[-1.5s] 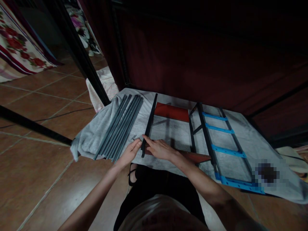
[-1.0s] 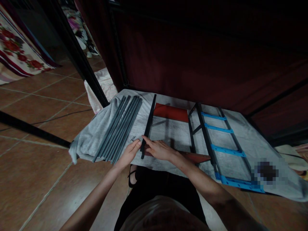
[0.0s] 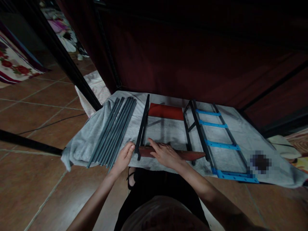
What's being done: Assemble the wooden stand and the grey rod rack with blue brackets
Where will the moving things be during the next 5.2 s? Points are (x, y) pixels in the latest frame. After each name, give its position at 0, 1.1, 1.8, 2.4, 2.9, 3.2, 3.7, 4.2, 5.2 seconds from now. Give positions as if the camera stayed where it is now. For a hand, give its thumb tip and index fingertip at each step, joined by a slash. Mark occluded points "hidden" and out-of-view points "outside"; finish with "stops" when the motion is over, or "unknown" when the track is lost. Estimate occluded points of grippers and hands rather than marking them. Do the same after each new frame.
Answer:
small screw: hidden hidden hidden (136, 141) (216, 174) (221, 159) (212, 152) (210, 150) hidden
left hand: (134, 146)/(134, 151) (180, 148)/(182, 143) (124, 146)/(127, 145) (141, 146)/(138, 145) (211, 173)/(212, 172) (203, 155)/(205, 146) (200, 152)/(203, 145) (201, 152)/(204, 141) (201, 152)/(204, 146)
right hand: (152, 154)/(148, 139) (206, 169)/(204, 163) (183, 181)/(180, 179) (191, 177)/(185, 174) (221, 175)/(216, 173) (227, 158)/(223, 156) (215, 152)/(212, 151) (212, 151)/(209, 150) (214, 151)/(206, 152)

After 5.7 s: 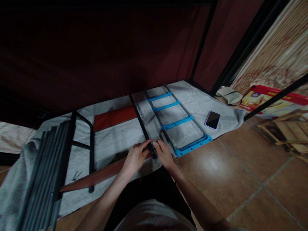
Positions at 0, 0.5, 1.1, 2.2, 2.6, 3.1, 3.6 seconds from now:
right hand: (154, 143)/(155, 150) (155, 142)/(154, 148) (154, 145)/(153, 146) (154, 145)/(152, 146) (154, 145)/(152, 146) (154, 145)/(151, 148) (161, 150)/(159, 149)

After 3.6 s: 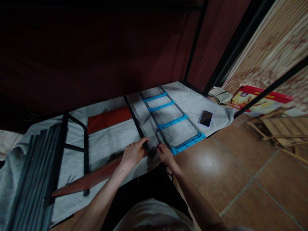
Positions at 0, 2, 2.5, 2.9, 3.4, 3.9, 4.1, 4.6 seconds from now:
black metal stand frame with wooden shelf: (102, 175) (95, 178) stops
left hand: (144, 149)/(149, 141) (143, 155)/(146, 149) stops
right hand: (158, 149)/(155, 148) (151, 153)/(150, 156) stops

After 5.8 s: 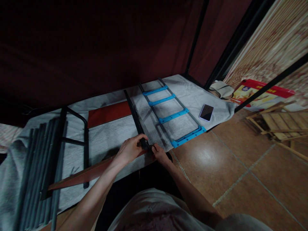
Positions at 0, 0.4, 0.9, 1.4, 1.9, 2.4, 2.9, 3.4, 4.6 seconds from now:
left hand: (145, 148)/(148, 142) (145, 148)/(148, 141) (146, 148)/(149, 140) (145, 147)/(150, 139) (147, 147)/(149, 136) (145, 149)/(149, 137) (145, 149)/(150, 138) (144, 149)/(149, 135) (141, 149)/(144, 148)
right hand: (152, 148)/(152, 150) (152, 150)/(151, 150) (152, 149)/(151, 150) (153, 142)/(150, 141) (148, 142)/(148, 144) (149, 143)/(149, 147) stops

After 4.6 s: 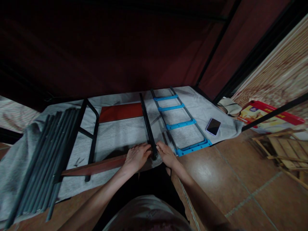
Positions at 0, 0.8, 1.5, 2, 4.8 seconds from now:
left hand: (149, 151)/(151, 151) (149, 151)/(151, 151) (120, 154)/(119, 144) unknown
right hand: (157, 146)/(156, 151) (157, 146)/(156, 148) (159, 145)/(155, 146) (155, 148)/(152, 147) (118, 104)/(118, 102)

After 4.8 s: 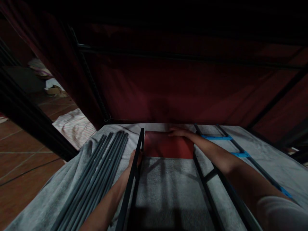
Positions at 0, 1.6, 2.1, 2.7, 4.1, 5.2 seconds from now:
red-brown wooden board: (168, 145) (173, 161) stops
small screw: hidden hidden hidden hidden (113, 205) (135, 151)
right hand: (168, 136)/(167, 133) (177, 158)/(177, 157) (177, 158)/(176, 158) (176, 156)/(176, 156) (177, 156)/(177, 155) (175, 157)/(172, 153)

